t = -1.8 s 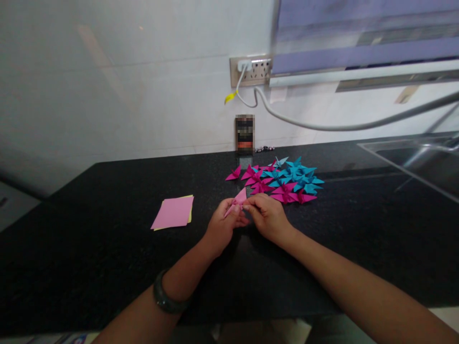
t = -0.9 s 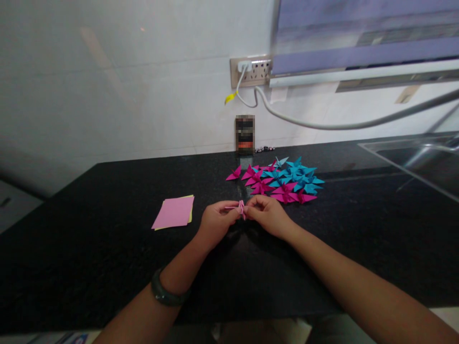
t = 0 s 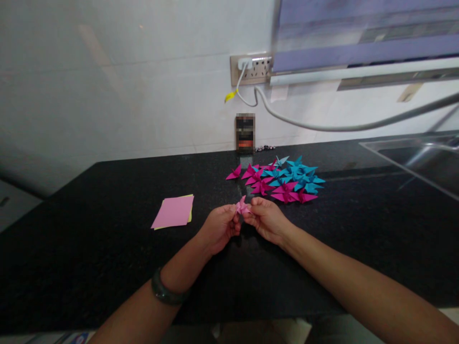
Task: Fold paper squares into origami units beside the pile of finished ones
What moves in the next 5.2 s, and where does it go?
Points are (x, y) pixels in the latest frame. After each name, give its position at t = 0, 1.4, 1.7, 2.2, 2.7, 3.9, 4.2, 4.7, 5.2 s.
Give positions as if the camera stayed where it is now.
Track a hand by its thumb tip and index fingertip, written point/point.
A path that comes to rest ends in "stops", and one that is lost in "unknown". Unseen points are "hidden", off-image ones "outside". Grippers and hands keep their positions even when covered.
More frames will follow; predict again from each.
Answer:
light pink origami crane: (242, 207) (240, 201) (241, 201) (240, 203) (255, 162) (252, 165) stops
light pink paper sheet: (174, 211) (174, 211) (174, 211) (174, 211) (174, 211) (174, 211) (174, 211) (178, 211) (176, 196)
left hand: (240, 206)/(241, 214) (234, 199)/(231, 213) (230, 195)/(228, 211) (228, 195)/(226, 211) (223, 194)/(228, 201) (229, 198)/(234, 204) (229, 201)/(229, 205) (183, 229)/(183, 215) (179, 199)/(179, 200)
right hand: (246, 208)/(254, 204) (248, 205)/(248, 198) (250, 201)/(254, 196) (248, 204)/(249, 199) (264, 163)/(264, 161) (264, 149)/(263, 151) (250, 183)/(248, 187) (250, 196)/(248, 198) (249, 197)/(246, 197)

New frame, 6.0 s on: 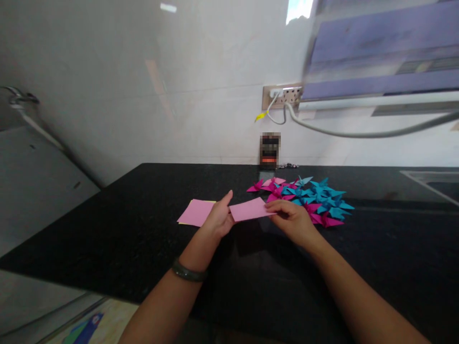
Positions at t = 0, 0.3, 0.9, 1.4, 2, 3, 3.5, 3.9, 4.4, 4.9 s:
light pink paper sheet: (250, 209) (248, 212) (255, 222) (259, 222) (260, 223) (262, 229) (258, 213) (262, 212) (261, 221) (258, 220)
left hand: (233, 191)/(238, 196) (245, 203)/(240, 191) (258, 217)/(256, 221) (260, 218)/(257, 225) (260, 219)/(256, 227) (262, 223)/(256, 236) (255, 211)/(255, 220) (257, 211)/(254, 215) (256, 217)/(260, 221) (254, 216)/(257, 218)
right hand: (271, 214)/(267, 213) (265, 215)/(266, 217) (266, 215)/(268, 214) (267, 208)/(269, 216) (267, 208)/(269, 215) (266, 210)/(268, 216) (260, 214)/(266, 219) (269, 208)/(271, 214) (267, 217)/(263, 221) (267, 216)/(264, 219)

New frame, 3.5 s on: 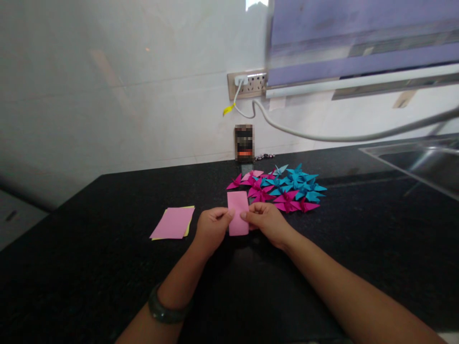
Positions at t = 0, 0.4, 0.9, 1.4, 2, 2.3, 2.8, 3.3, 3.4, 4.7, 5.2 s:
light pink paper sheet: (238, 213) (243, 211) (242, 220) (240, 220) (238, 205) (235, 212) (241, 216) (241, 218) (241, 218) (245, 217) (234, 204)
left hand: (235, 212)/(236, 220) (237, 211)/(235, 215) (237, 218)/(241, 220) (235, 217)/(238, 217) (226, 205)/(221, 199) (228, 205)/(222, 200) (237, 220)/(235, 206) (239, 213)/(237, 209) (240, 214)/(237, 210) (240, 217)/(242, 222) (227, 205)/(228, 209)
right hand: (239, 214)/(247, 218) (249, 205)/(251, 211) (247, 216)/(245, 220) (248, 214)/(245, 217) (251, 207)/(249, 207) (245, 221)/(239, 223) (241, 218)/(244, 218) (246, 210)/(249, 215) (245, 210)/(248, 215) (240, 219)/(244, 219) (246, 208)/(247, 209)

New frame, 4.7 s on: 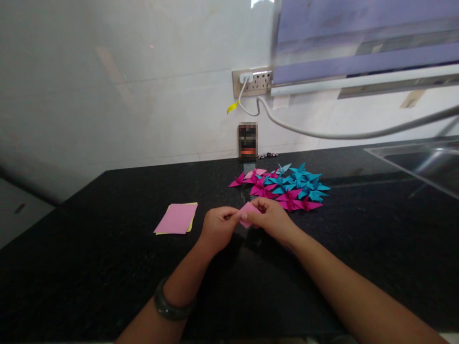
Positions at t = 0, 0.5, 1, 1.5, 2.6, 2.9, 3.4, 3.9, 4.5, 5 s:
light pink paper sheet: (248, 214) (237, 201) (243, 204) (243, 216) (238, 217) (234, 215) (248, 212) (244, 224) (237, 225) (237, 226)
left hand: (242, 214)/(245, 219) (230, 202)/(231, 206) (246, 213)/(243, 222) (247, 214)/(238, 199) (234, 203)/(236, 210) (234, 203)/(233, 212) (243, 209)/(243, 216) (247, 217)/(248, 216) (240, 214)/(245, 214) (240, 214)/(244, 214)
right hand: (243, 216)/(247, 216) (249, 205)/(250, 206) (249, 202)/(252, 207) (251, 208)/(250, 216) (248, 210)/(249, 219) (248, 207)/(247, 217) (251, 210)/(248, 210) (248, 211)/(249, 212) (249, 221)/(239, 222) (247, 223)/(239, 223)

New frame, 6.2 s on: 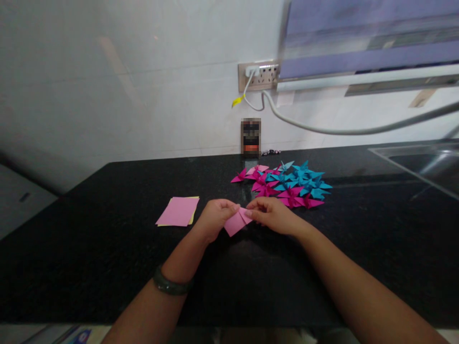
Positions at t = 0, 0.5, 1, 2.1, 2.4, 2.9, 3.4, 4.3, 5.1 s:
light pink paper sheet: (237, 220) (236, 220) (237, 218) (238, 219) (238, 222) (241, 221) (243, 221) (244, 201) (247, 209)
left hand: (242, 207)/(238, 213) (244, 207)/(239, 213) (242, 204)/(238, 208) (244, 208)/(240, 212) (247, 214)/(242, 218) (243, 208)/(240, 215) (242, 211)/(242, 215) (236, 199)/(233, 199) (246, 206)/(247, 210)
right hand: (246, 213)/(246, 213) (245, 217)/(249, 223) (247, 211)/(242, 216) (249, 213)/(256, 223) (250, 214)/(256, 224) (251, 213)/(257, 223) (247, 210)/(247, 216) (257, 199)/(252, 200) (253, 198)/(249, 195)

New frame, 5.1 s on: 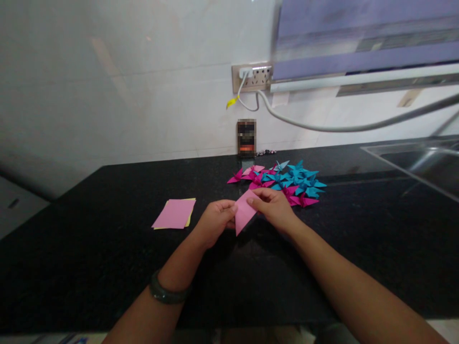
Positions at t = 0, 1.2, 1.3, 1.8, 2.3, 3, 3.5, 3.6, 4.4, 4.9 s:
light pink paper sheet: (244, 210) (234, 216) (233, 217) (231, 216) (235, 217) (236, 218) (235, 210) stops
left hand: (242, 207)/(243, 211) (237, 207)/(239, 207) (236, 208)/(238, 206) (234, 204)/(234, 208) (241, 207)/(239, 209) (240, 206)/(242, 211) (235, 203)/(234, 204) (234, 201)/(231, 202) (235, 202)/(237, 204) (235, 202)/(238, 205)
right hand: (249, 199)/(245, 195) (245, 213)/(235, 210) (244, 215)/(235, 211) (243, 219)/(233, 212) (240, 212)/(245, 215) (243, 211)/(248, 215) (249, 205)/(250, 213) (248, 202)/(250, 208) (236, 216)/(238, 207) (235, 217)/(239, 210)

